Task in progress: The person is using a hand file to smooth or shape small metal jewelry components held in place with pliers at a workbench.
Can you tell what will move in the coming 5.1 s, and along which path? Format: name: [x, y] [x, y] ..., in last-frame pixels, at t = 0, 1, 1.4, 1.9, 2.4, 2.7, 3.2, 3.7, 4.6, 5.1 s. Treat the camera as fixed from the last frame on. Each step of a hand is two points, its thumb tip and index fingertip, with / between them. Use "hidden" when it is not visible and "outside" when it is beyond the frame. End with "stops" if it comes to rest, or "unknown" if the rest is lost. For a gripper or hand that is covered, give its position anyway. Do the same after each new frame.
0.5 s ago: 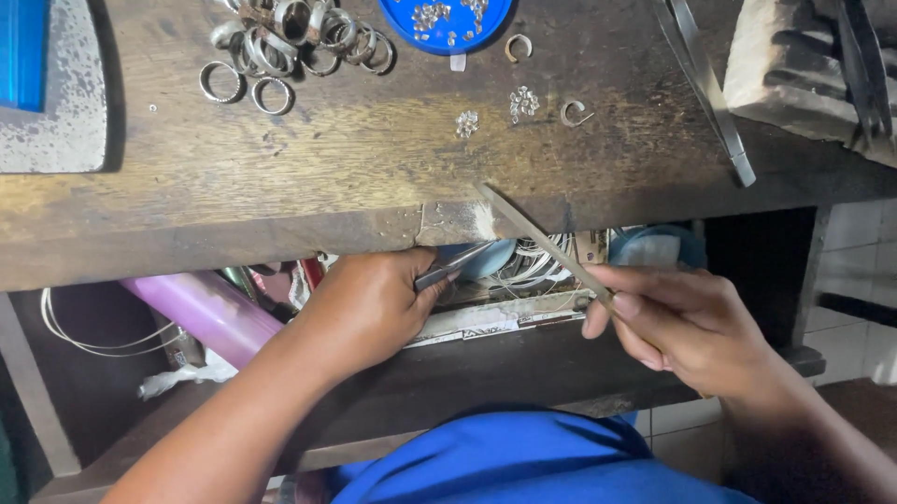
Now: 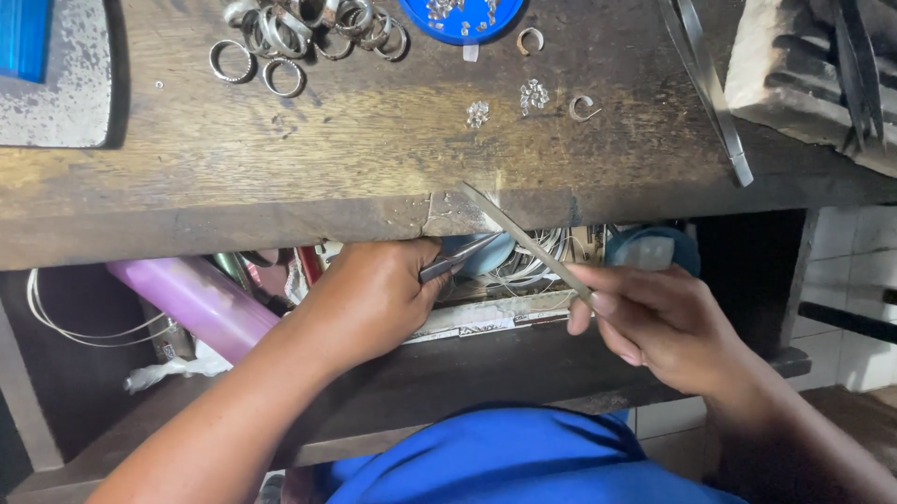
hand file with wooden handle: [552, 263] [571, 240] [529, 245] [512, 218] [467, 232] [464, 242] [470, 221] [471, 231] [472, 219] [507, 191]
metal needle-nose pliers: [447, 265] [446, 261] [445, 262] [441, 264] [451, 307] [451, 312] [451, 312] [452, 313] [453, 311] [447, 283]
left hand: [443, 276]/[433, 283] [443, 277]/[433, 288] [435, 280]/[429, 291] [447, 278]/[420, 300] [461, 320]/[424, 332] [465, 323]/[432, 335] [469, 327]/[433, 330] [460, 325]/[432, 329] [470, 327]/[442, 325] [464, 295]/[428, 309]
right hand: [605, 302]/[577, 261] [627, 301]/[601, 262] [583, 285]/[554, 243] [583, 264]/[547, 222] [520, 300]/[520, 241] [524, 301]/[524, 252] [524, 301]/[533, 242] [524, 300]/[534, 246] [518, 297]/[533, 240] [528, 288]/[558, 217]

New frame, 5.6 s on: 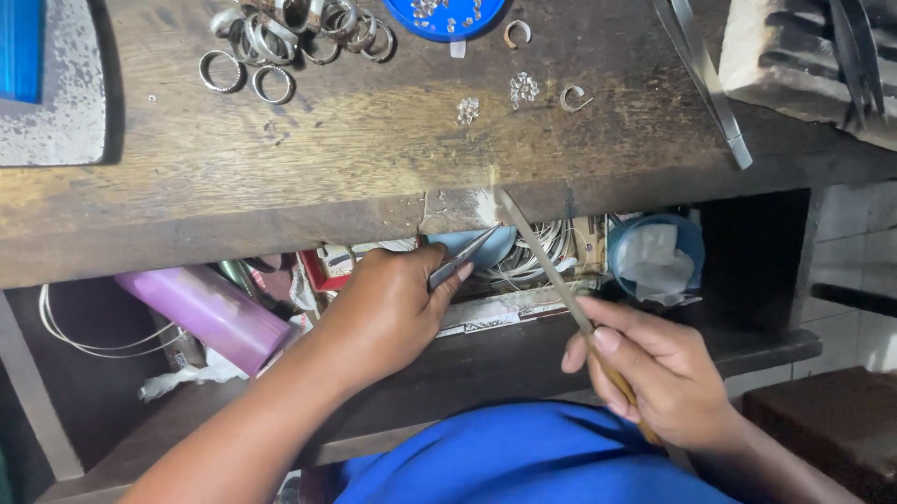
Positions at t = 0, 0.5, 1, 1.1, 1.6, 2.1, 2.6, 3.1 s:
hand file with wooden handle: [568, 298] [554, 305] [550, 303] [543, 293] [551, 307] [548, 306] [545, 302] [543, 298]
right hand: [605, 342]/[583, 295] [587, 346]/[570, 300] [582, 343]/[564, 297] [568, 327]/[546, 279] [581, 350]/[563, 300] [577, 349]/[560, 298] [572, 345]/[553, 294] [569, 340]/[548, 289]

